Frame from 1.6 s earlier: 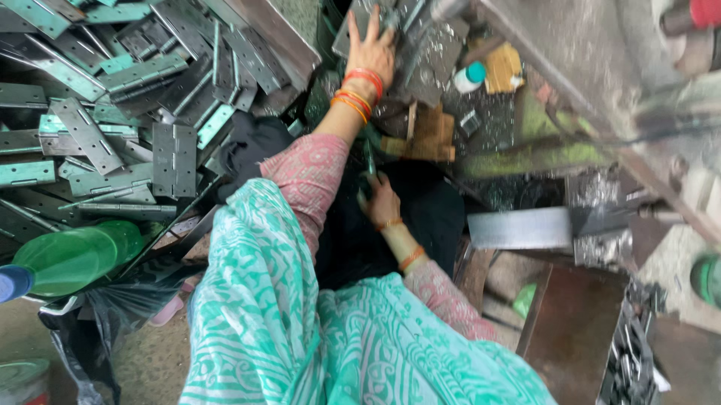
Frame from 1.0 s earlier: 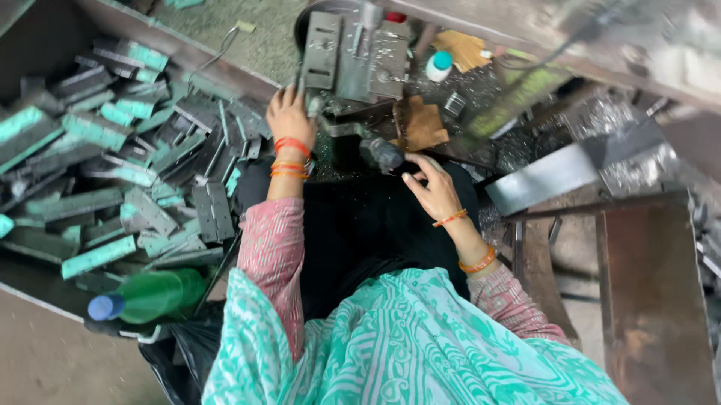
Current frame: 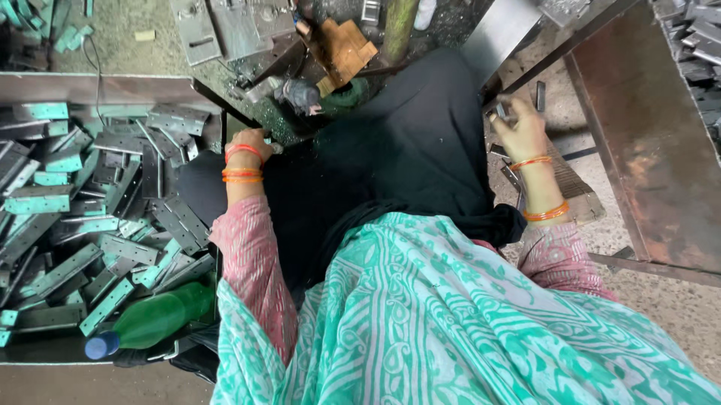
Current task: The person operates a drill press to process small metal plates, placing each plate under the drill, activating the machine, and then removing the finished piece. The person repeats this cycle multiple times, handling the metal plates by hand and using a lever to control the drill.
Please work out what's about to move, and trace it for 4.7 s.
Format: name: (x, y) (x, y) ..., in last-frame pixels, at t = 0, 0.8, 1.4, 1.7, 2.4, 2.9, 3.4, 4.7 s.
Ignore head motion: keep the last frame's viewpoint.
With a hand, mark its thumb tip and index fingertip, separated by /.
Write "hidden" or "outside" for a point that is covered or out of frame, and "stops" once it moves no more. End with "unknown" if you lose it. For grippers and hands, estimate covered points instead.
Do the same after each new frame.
black cloth: (377, 169) (380, 163) (411, 146) (422, 145) (386, 138) (350, 156) (332, 162) (318, 170)
left hand: (274, 149)/(265, 137) (253, 139)/(251, 136) (213, 134)/(207, 120) (206, 130)/(203, 113) (201, 129)/(198, 112) (193, 122)/(191, 102) (159, 104)/(156, 75) (161, 100)/(160, 77)
right hand: (493, 120)/(500, 101) (503, 95)/(504, 78) (517, 75)/(501, 53) (538, 54)/(526, 41) (570, 85)/(562, 71) (532, 55)/(531, 42) (459, 59)/(455, 49) (345, 80)/(343, 72)

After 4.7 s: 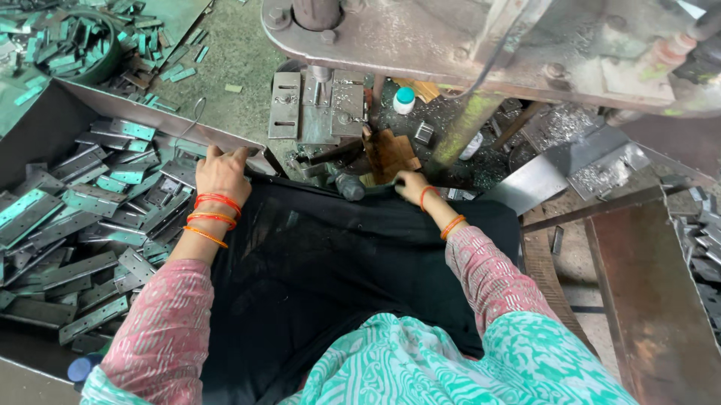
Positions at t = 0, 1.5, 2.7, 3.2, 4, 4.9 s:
black cloth: (344, 259) (365, 276) stops
metal crank lever with dark knob: (349, 186) (339, 182) (359, 195) (362, 194) (363, 192) (361, 200)
steel hinge plate: hidden (260, 173) (344, 138) (340, 119) (347, 111) (346, 109)
left hand: (238, 176)/(245, 158) (288, 180)/(286, 179) (346, 170)/(334, 160) (347, 167)/(337, 152) (352, 169)/(348, 154) (346, 157)/(347, 150)
right hand: (394, 189)/(393, 182) (342, 202)/(335, 188) (356, 207)/(353, 193) (359, 214)/(359, 186) (358, 205)/(367, 186) (368, 217)/(371, 197)

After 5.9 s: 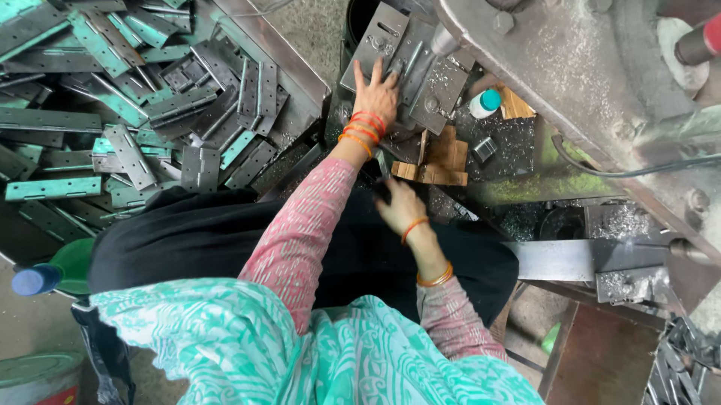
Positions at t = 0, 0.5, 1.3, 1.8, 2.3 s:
metal crank lever with dark knob: (381, 180) (377, 194) (379, 194) (381, 184) (384, 181)
steel hinge plate: (410, 65) (416, 58) (420, 48) (413, 56) (391, 99)
left hand: (396, 96)/(396, 85) (397, 95)/(399, 80) (405, 76)/(406, 60) (395, 93)/(395, 79) (374, 130)/(372, 120)
right hand: (376, 199)/(383, 180) (370, 214)/(373, 195) (371, 211)/(374, 195) (378, 197)/(385, 180) (376, 192)/(383, 177)

